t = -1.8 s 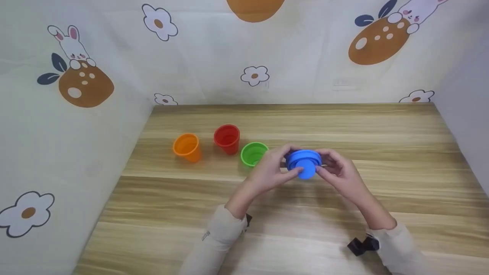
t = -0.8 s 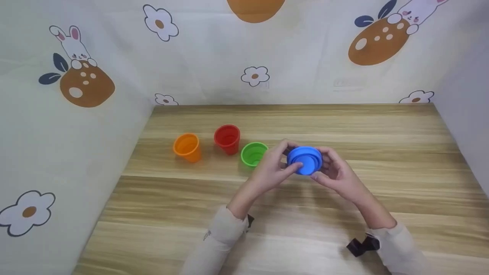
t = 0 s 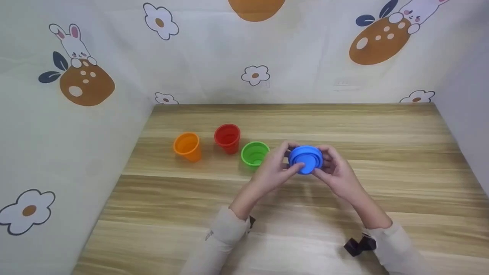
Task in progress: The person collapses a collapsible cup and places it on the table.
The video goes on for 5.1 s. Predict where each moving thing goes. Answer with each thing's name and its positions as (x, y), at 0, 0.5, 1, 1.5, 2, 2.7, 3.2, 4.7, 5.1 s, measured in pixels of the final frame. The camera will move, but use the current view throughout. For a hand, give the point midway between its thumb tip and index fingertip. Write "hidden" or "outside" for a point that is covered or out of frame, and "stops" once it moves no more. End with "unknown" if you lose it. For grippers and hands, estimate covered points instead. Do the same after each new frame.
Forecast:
blue collapsible cup: (306, 159) (306, 161) (305, 160) (300, 156) (304, 161) (308, 156) (311, 157) (315, 139) (313, 144)
left hand: (300, 158) (301, 159) (298, 157) (294, 157) (297, 161) (298, 156) (295, 154) (304, 142) (302, 145)
right hand: (309, 163) (309, 163) (308, 160) (312, 155) (311, 157) (318, 155) (320, 155) (323, 141) (320, 145)

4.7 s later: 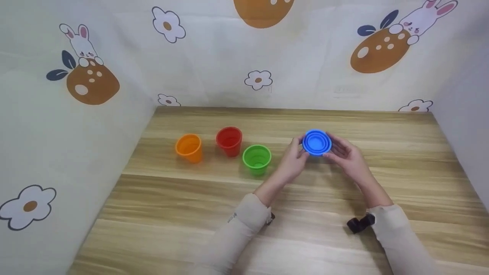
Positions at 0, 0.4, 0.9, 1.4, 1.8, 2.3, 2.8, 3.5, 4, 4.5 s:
blue collapsible cup: (316, 143) (314, 148) (313, 150) stops
left hand: (304, 147) (302, 150) (299, 153) (300, 154) (300, 155) (299, 152) (297, 147) (262, 147) (246, 154) (241, 160)
right hand: (324, 146) (320, 150) (317, 153) (319, 154) (319, 153) (319, 152) (313, 146) (292, 147) (279, 152) (271, 158)

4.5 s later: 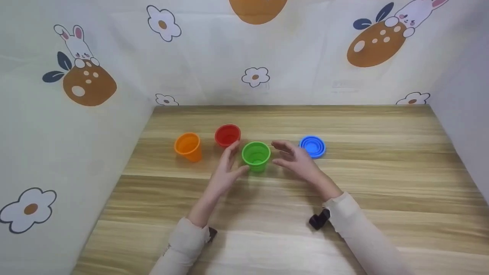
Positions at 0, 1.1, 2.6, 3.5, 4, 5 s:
green collapsible cup: (256, 156) (258, 156) (283, 164) (289, 169) (291, 168) (291, 163)
left hand: (241, 157) (246, 163) (270, 157) (280, 162) (280, 160) (277, 156)
right hand: (270, 154) (266, 157) (287, 159) (293, 161) (294, 161) (297, 157)

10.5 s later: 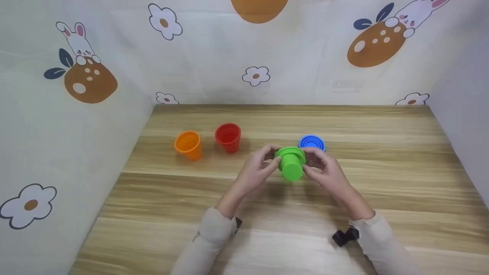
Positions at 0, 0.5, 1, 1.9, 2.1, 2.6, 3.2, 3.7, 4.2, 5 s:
left hand: (280, 157) (281, 160) (282, 160) (285, 170) (284, 172) (281, 168) (281, 166) (280, 163) stops

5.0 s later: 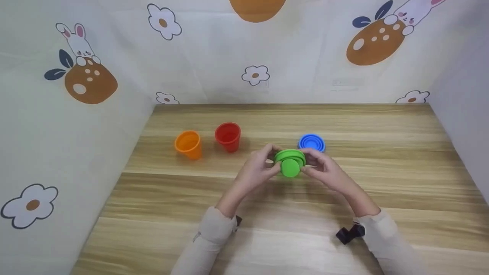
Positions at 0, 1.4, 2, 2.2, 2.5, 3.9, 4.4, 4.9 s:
green collapsible cup: (290, 162) (291, 158) (290, 156) (288, 156) (288, 156) (285, 154) (287, 150) (289, 146)
left hand: (278, 161) (280, 157) (284, 160) (282, 160) (280, 159) (274, 157) (275, 153) (278, 148)
right hand: (295, 163) (293, 161) (292, 160) (292, 159) (288, 158) (293, 153) (296, 151) (296, 148)

